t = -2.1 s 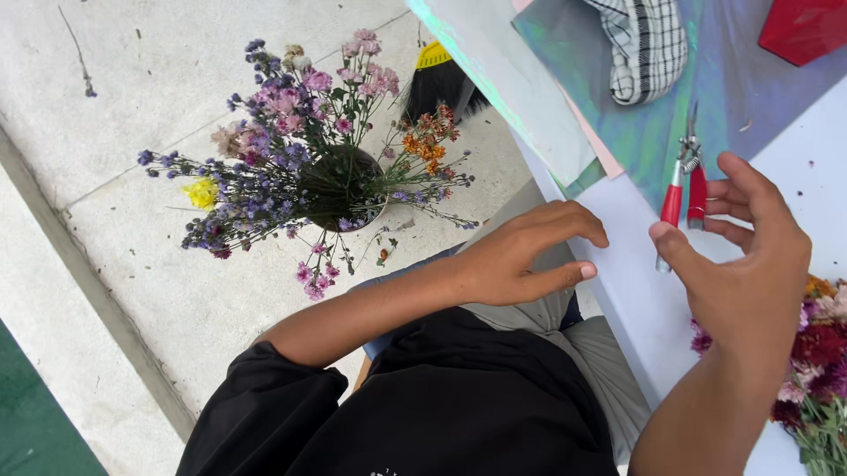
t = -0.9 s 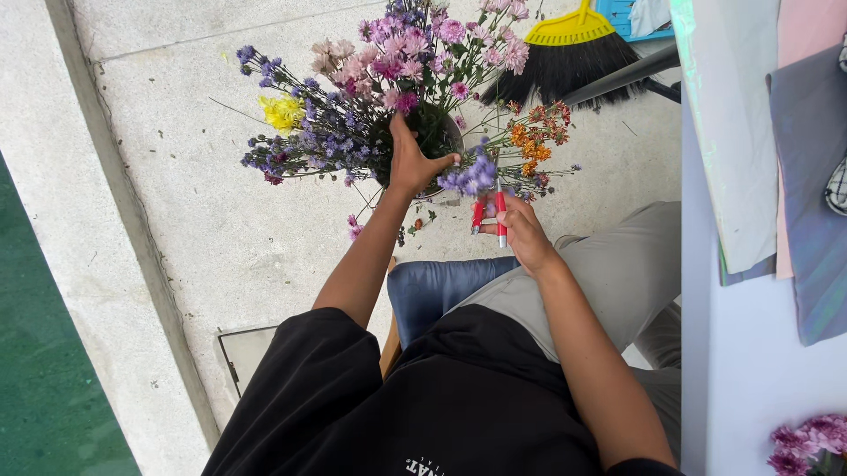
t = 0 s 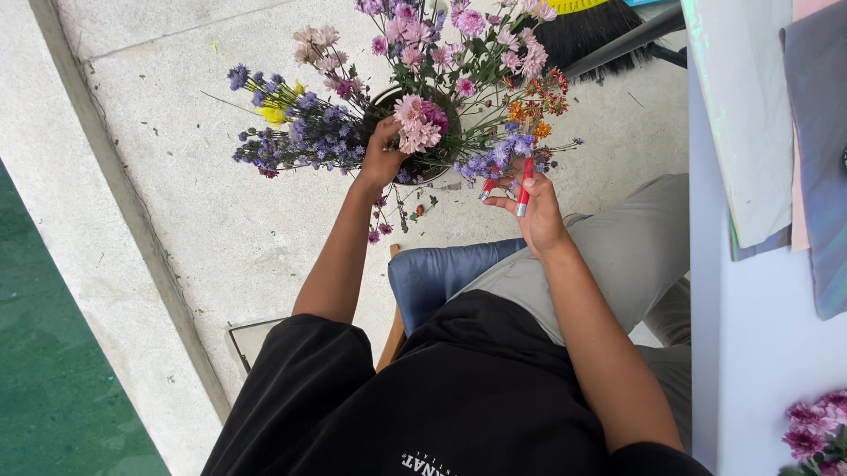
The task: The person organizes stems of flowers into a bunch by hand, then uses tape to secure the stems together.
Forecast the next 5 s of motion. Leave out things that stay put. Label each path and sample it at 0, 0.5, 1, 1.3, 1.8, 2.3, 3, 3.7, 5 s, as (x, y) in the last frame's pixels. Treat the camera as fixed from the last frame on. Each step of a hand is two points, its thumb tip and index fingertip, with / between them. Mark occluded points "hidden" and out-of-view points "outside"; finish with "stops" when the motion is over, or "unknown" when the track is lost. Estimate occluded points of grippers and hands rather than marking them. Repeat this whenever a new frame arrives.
red-handled pruning shears: (513, 172) (522, 162) (520, 157) (517, 157) (516, 157) (516, 158) (518, 158) (569, 150) (561, 149)
bunch of purple aster stems: (318, 132) (318, 132) (318, 132) (318, 132) (318, 132) (318, 132) (318, 132) (426, 130) (484, 198)
pale pink chrysanthemum stem: (417, 123) (364, 110) (365, 74) (314, 54) (360, 135) (349, 100) stops
left hand: (414, 150)/(409, 127) (402, 153)/(381, 133) (378, 109)/(370, 98) (341, 91)/(323, 67) (375, 149)/(370, 132) (401, 154)/(365, 148) (442, 188)/(449, 184) (413, 156)/(416, 144) (444, 182)/(448, 156)
right hand: (526, 186)/(506, 169) (529, 182)/(508, 163) (526, 183)/(501, 154) (524, 178)/(496, 153) (522, 183)/(496, 154) (522, 181)/(496, 153) (524, 182)/(498, 154) (572, 170)/(550, 137) (560, 169)/(541, 140)

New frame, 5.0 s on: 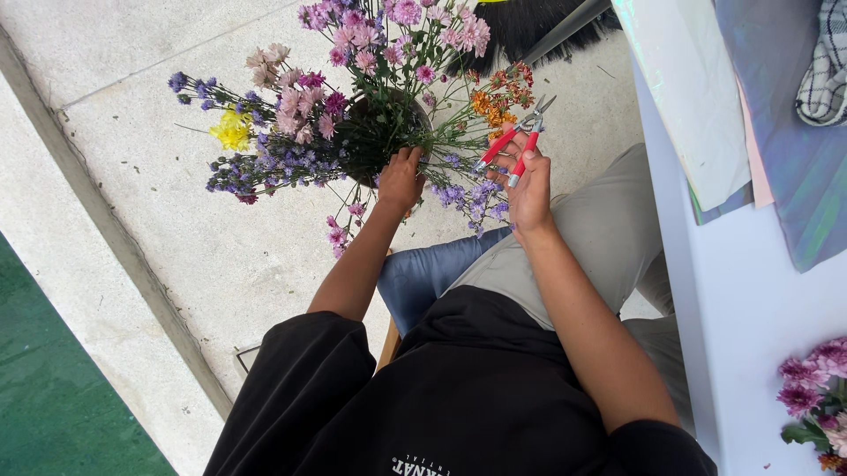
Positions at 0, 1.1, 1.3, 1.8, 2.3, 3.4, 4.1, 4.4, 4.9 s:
red-handled pruning shears: (525, 132) (539, 126) (537, 127) (528, 130) (497, 142) (462, 167) (462, 167) (452, 173) (466, 138)
bunch of purple aster stems: (457, 192) (299, 91) (299, 77) (329, 78) (290, 135) (304, 129) (297, 103) (274, 93) (185, 78)
left hand: (423, 180)/(422, 153) (362, 125)/(369, 117) (349, 125)/(334, 110) (384, 126)/(365, 126) (353, 154)/(360, 136) (390, 164)/(374, 166) (381, 128)/(396, 137) (391, 136)/(393, 153) (394, 115)/(384, 143)
right hand: (526, 152)/(505, 126) (541, 153)/(525, 117) (538, 153)/(520, 119) (531, 154)/(514, 120) (495, 167)/(485, 135) (456, 187)/(455, 154) (457, 187)/(458, 154) (448, 202)/(443, 157) (473, 153)/(441, 133)

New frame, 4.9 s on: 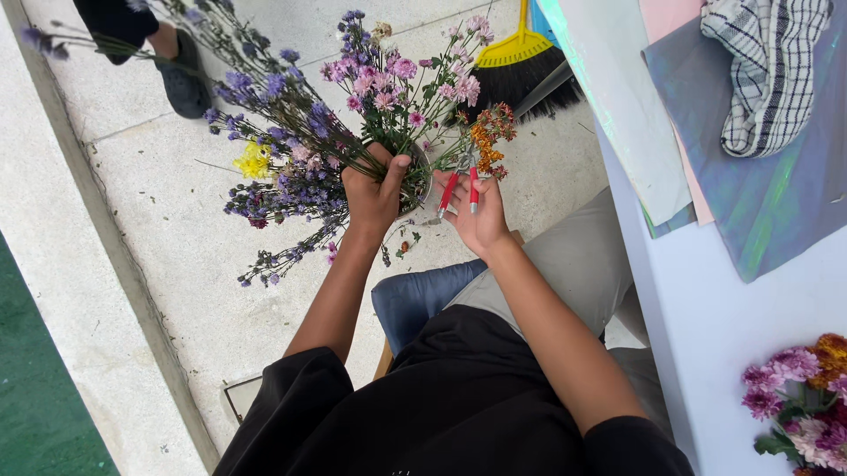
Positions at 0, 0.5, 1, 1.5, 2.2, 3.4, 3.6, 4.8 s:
red-handled pruning shears: (464, 175) (459, 176) (448, 212) (458, 205) (437, 210) (418, 225) (421, 223) (425, 215)
bunch of purple aster stems: (278, 95) (274, 122) (312, 86) (308, 131) (215, 125) (215, 140) (218, 136) (235, 147)
left hand: (405, 149)/(395, 173) (400, 177)/(420, 196) (397, 177)/(423, 164) (427, 215)/(427, 197) (370, 171)/(372, 167) (377, 176)/(377, 172) (380, 179)/(382, 175) (384, 180)/(387, 176)
right hand: (470, 186)/(443, 170) (481, 177)/(434, 169) (448, 219)/(422, 197) (456, 199)/(436, 198) (439, 209)/(416, 209) (420, 221)/(403, 227) (420, 221)/(404, 227) (424, 216)/(417, 231)

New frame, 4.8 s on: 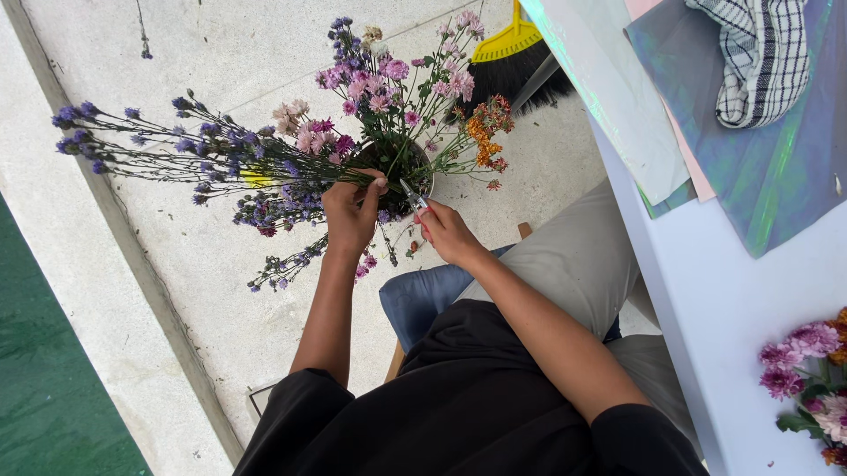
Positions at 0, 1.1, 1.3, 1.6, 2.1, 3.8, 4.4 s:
red-handled pruning shears: (420, 209) (841, 257) stops
bunch of purple aster stems: (232, 156) (510, 31) (592, 54) (601, 18) (683, 176) (566, 70) (637, 76)
black-and-white checkered cloth: (757, 53) (757, 53) (757, 53) (827, 171) (698, 278) outside outside
left hand: (379, 178)/(381, 174) (637, 199)/(632, 202) (673, 218)/(668, 218) (698, 211)/(689, 215) (827, 347)/outside (554, 199)/(563, 210) (540, 192)/(512, 195)
right hand: (423, 211)/(418, 226) (751, 190)/outside (750, 68)/outside outside (752, 327)/(733, 332) (698, 226)/(595, 212) outside

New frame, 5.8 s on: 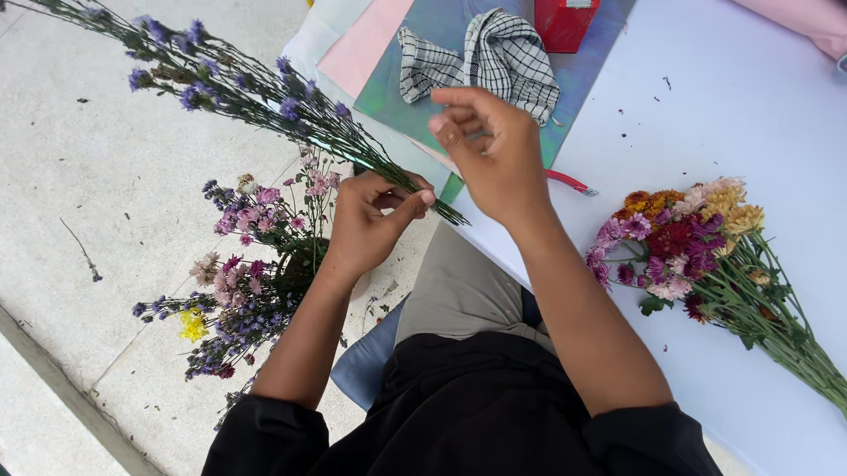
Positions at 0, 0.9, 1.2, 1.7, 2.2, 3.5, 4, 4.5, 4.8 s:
bunch of purple aster stems: (285, 108) outside outside outside (336, 16) (387, 50) (398, 69) (419, 196) (480, 199)
strip of clear tape: hidden outside outside (553, 48) (526, 49) (563, 88) (628, 166) (672, 318) (674, 348)
left hand: (430, 199)/(424, 202) (544, 13)/(544, 12) (531, 10)/(530, 14) (518, 10)/(519, 14) (514, 24)/(516, 23) (546, 70)/(547, 82) (624, 153)/(615, 152) (681, 317)/(687, 317) (675, 329)/(675, 346)
right hand: (436, 125)/(431, 104) (587, 2)/(582, 2) (580, 8)/(570, 9) (569, 34)/(557, 40) (529, 57)/(534, 40) (571, 77)/(628, 48) (638, 166)/(634, 157) (661, 318)/(660, 316) (665, 365)/(681, 354)

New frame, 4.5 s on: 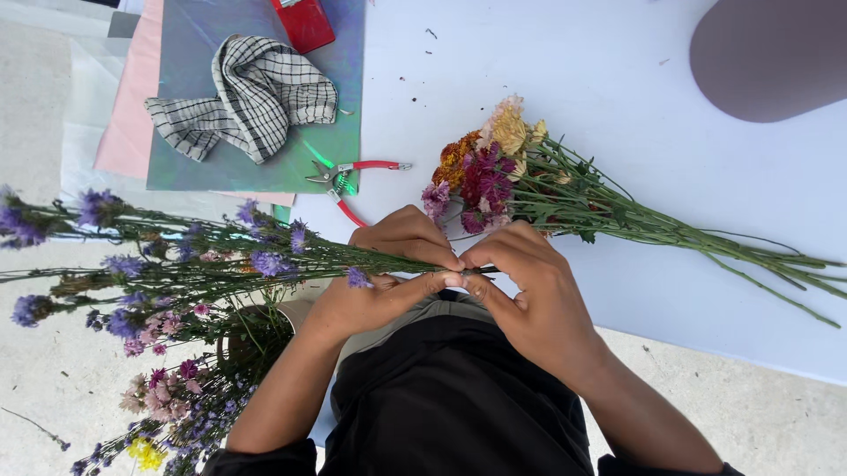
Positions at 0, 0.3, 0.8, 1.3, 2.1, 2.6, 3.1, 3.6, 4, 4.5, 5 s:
red-handled pruning shears: (341, 177) (341, 177) (341, 177) (341, 177) (341, 177) (341, 177) (341, 177) (341, 177) (341, 177) (341, 177) (188, 374)
bunch of purple aster stems: (225, 258) (301, 227) (405, 244) (473, 172) (387, 142) (412, 149) (412, 149) (412, 149) (412, 149) (412, 149) hidden
multicolored chrysanthemum bouquet: (549, 192) (549, 192) (553, 189) (623, 127) (542, 180) (542, 180) (517, 174) (535, 174) stops
strip of clear tape: (463, 271) (500, 288) hidden hidden hidden hidden hidden hidden hidden hidden hidden
left hand: (459, 270)/(463, 268) (491, 272)/(503, 285) (558, 308)/(561, 305) (618, 255)/(601, 286) (619, 254)/(622, 243) (683, 259)/(696, 219) (635, 224)/(636, 199) (647, 236)/(650, 193) (377, 242)/(373, 210) (333, 288)/(314, 248) (264, 406)/(267, 409)
right hand: (463, 272)/(463, 270) (504, 306)/(514, 288) (629, 233)/(643, 212) (681, 228)/(714, 233) (627, 248)/(630, 233) (636, 232)/(635, 206) (681, 249)/(673, 228) (615, 271)/(648, 172) (389, 258)/(380, 174) (339, 262)/(313, 196) (268, 353)/(252, 331)

